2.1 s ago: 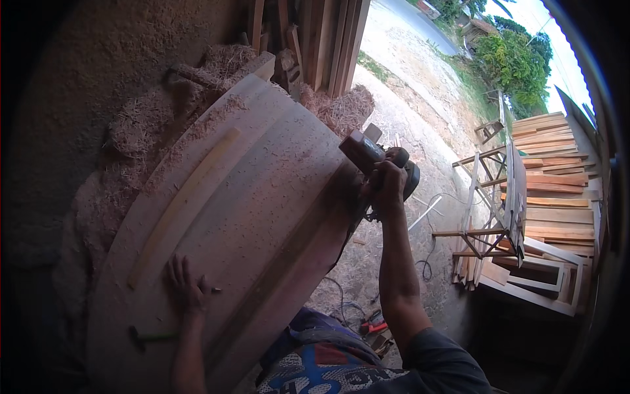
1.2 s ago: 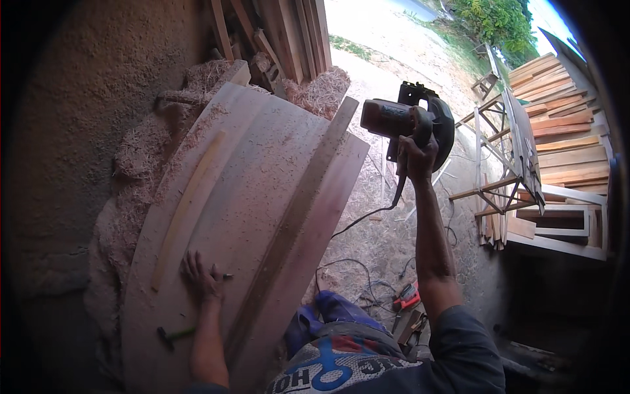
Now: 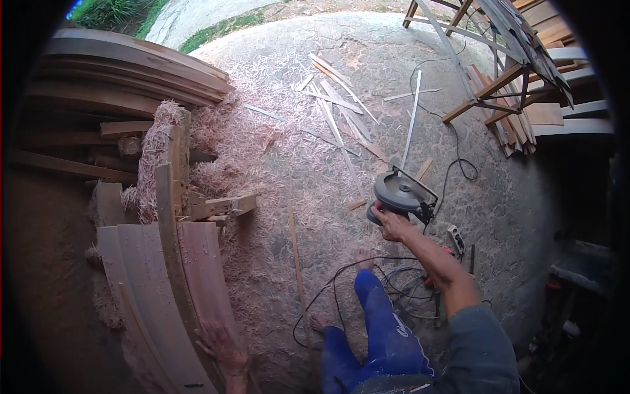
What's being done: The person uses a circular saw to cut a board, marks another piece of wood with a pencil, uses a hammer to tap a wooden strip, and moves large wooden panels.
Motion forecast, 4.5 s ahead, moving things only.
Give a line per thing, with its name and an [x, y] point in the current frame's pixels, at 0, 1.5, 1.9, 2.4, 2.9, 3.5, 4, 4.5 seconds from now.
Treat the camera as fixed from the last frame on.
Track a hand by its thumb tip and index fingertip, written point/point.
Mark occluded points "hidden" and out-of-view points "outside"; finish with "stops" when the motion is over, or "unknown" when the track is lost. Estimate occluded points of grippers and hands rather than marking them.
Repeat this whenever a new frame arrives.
circular saw: [400, 195] [367, 209] stops
short pale wooden strip: [138, 330] [138, 330] [138, 330] [138, 330] [138, 330] [150, 343] [136, 320] [139, 151]
green pencil: [194, 385] [194, 385] [194, 385] [192, 373] outside [158, 354] [150, 325] [179, 130]
small flat wood piece: hidden hidden outside outside hidden hidden hidden [168, 110]
left hand: [241, 337]/[216, 322] [257, 332]/[228, 316] [221, 354]/[211, 349] [213, 390]/outside outside outside outside outside
right hand: [385, 228]/[376, 208] [344, 295]/[341, 290] [274, 350]/[271, 349] [209, 364]/[204, 363] [201, 385]/[199, 383] [157, 337]/[154, 337] [153, 308]/[148, 309] [208, 105]/[212, 98]

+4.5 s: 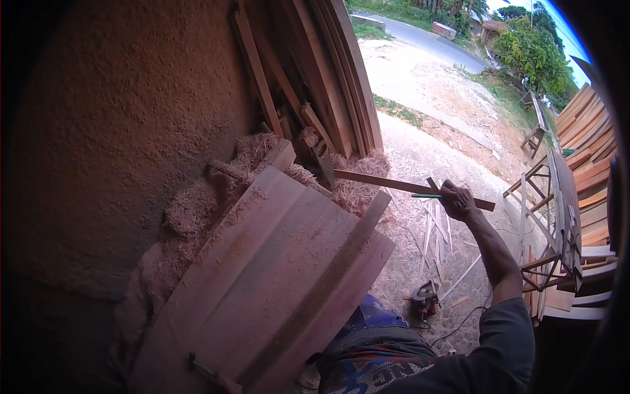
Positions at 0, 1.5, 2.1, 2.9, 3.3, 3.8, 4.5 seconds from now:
long dark wooden strip: [305, 310] [305, 310] [305, 310] [310, 298] [286, 338] [266, 349] [253, 353]
short pale wooden strip: [413, 188] [358, 180] stops
green-handled hammer: [205, 371] [315, 228] [347, 185] [350, 180] [358, 192] stops
green pencil: [426, 196] [379, 178] [370, 162] [378, 163] hidden hidden hidden
small flat wood piece: [434, 186] hidden [364, 183] hidden hidden hidden hidden
left hand: [217, 363]/[211, 366] [324, 250]/[319, 254] [348, 201]/[351, 208] [369, 210]/[361, 204] [326, 307]/[313, 325] [324, 295]/[312, 314] [287, 306]/[285, 310]
right hand: [441, 198]/[444, 197] [386, 189]/[387, 192] [376, 173]/[380, 175] [351, 189]/[339, 188] [369, 220]/[345, 212] [370, 211]/[348, 220] [383, 198]/[363, 206]

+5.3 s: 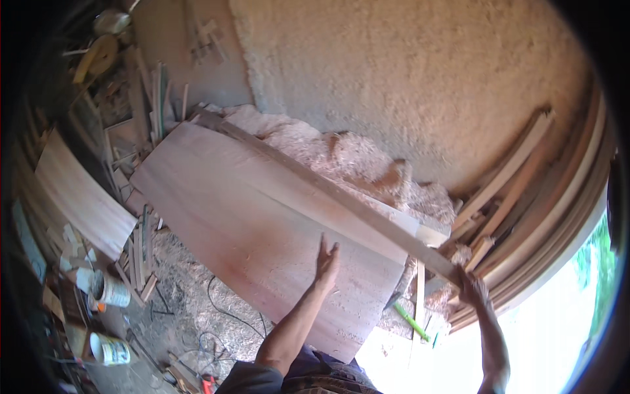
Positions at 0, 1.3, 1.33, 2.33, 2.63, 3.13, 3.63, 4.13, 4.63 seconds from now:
large wooden panel: [271, 227] [263, 221] [264, 221] [245, 203] [232, 206] [234, 189] [274, 118] [283, 99] [327, 116]
long dark wooden strip: [330, 190] [331, 155] stops
left hand: [339, 245]/[323, 233] [215, 262]/[214, 262] [214, 259]/[213, 260] [198, 242]/[200, 248] [179, 231]/[194, 235] [175, 226]/[190, 223] [205, 161]/[221, 152] [225, 139]/[240, 134] [236, 122]/[248, 122]
right hand: [463, 288]/[460, 265] [287, 331]/[290, 311] [284, 330]/[288, 308] [325, 187]/[334, 184] [328, 174]/[338, 188] [344, 155]/[353, 170] [309, 10]/[331, 21] [263, 5]/[276, 9] [245, 17]/[270, 20]

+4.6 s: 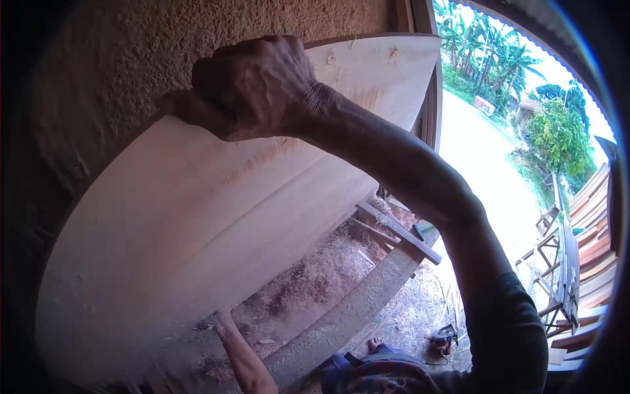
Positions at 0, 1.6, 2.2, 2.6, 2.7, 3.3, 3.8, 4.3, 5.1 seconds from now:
large wooden panel: [222, 207] [342, 321] [283, 354] [271, 362] [268, 364] [320, 326] [351, 303] [343, 289] [339, 304]
left hand: [168, 308]/[172, 295] outside outside outside outside outside [352, 327]/[333, 319] [355, 292]/[337, 286] [392, 272]/[377, 266]
right hand: [178, 111]/[231, 100] [400, 349]/[401, 340] [431, 292]/[433, 282] [431, 276]/[437, 262] [430, 278]/[437, 263] [431, 285]/[437, 276] [441, 251]/[437, 248] [453, 220]/[450, 219] [445, 226]/[442, 223]

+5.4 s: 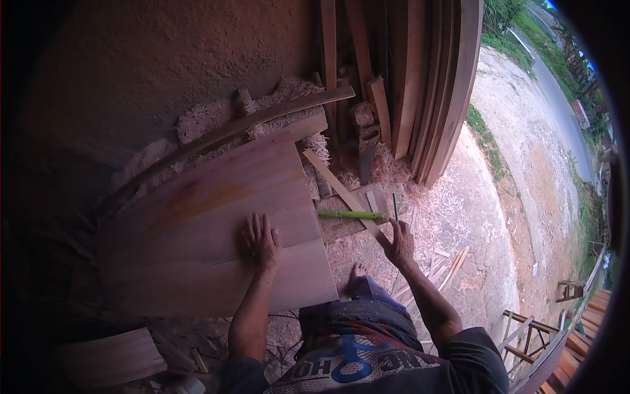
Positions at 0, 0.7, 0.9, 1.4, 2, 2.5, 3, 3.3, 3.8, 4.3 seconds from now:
short pale wooden strip: [359, 210] [403, 177] [395, 175] [290, 211] [285, 201] [289, 221] [289, 220] [281, 210] [286, 210] [296, 215]
green pencil: [396, 208] [427, 217] [401, 221] [326, 231] [316, 254] [335, 280] [339, 284] [331, 283] [342, 288] [333, 296]
left hand: [281, 231]/[270, 215] [338, 217]/[342, 209] [340, 221]/[341, 210] [283, 182]/[271, 171] [285, 145]/[273, 129] [282, 140]/[269, 130] [278, 141]/[267, 134] [282, 140]/[270, 132] [285, 141]/[276, 135] [282, 140]/[271, 135]
right hand: [381, 237]/[393, 220] [408, 235]/[416, 224] [399, 229]/[399, 231] [314, 263]/[319, 244] [311, 282]/[312, 271] [317, 307]/[324, 293] [316, 311]/[326, 295] [316, 310]/[321, 297] [317, 310]/[323, 300] [328, 300]/[332, 293]

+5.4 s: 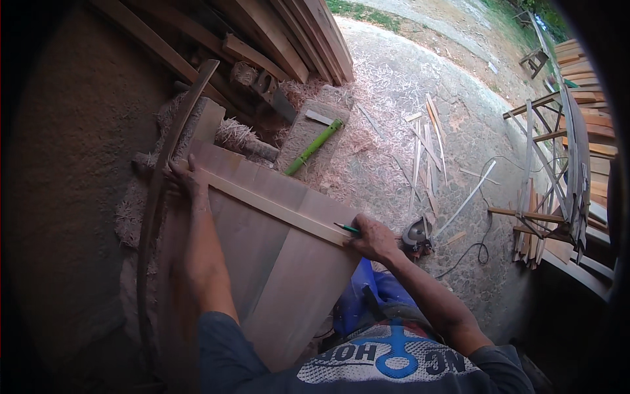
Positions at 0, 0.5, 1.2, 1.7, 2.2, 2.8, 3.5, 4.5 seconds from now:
short pale wooden strip: [266, 205] [275, 203] [275, 200] [274, 198] [262, 227] [226, 347] [215, 389] [209, 389]
green pencil: [348, 229] [373, 218] [368, 270] [358, 270] [409, 282] hidden hidden hidden
left hand: [196, 156]/[174, 161] [322, 227]/[287, 193] unknown
right hand: [347, 242]/[358, 228] [368, 231]/[367, 215] [360, 262]/[363, 253] [357, 260]/[361, 252] [400, 266]/[399, 255] [336, 334]/[327, 333] [259, 374]/[256, 375] [163, 362]/[163, 357]

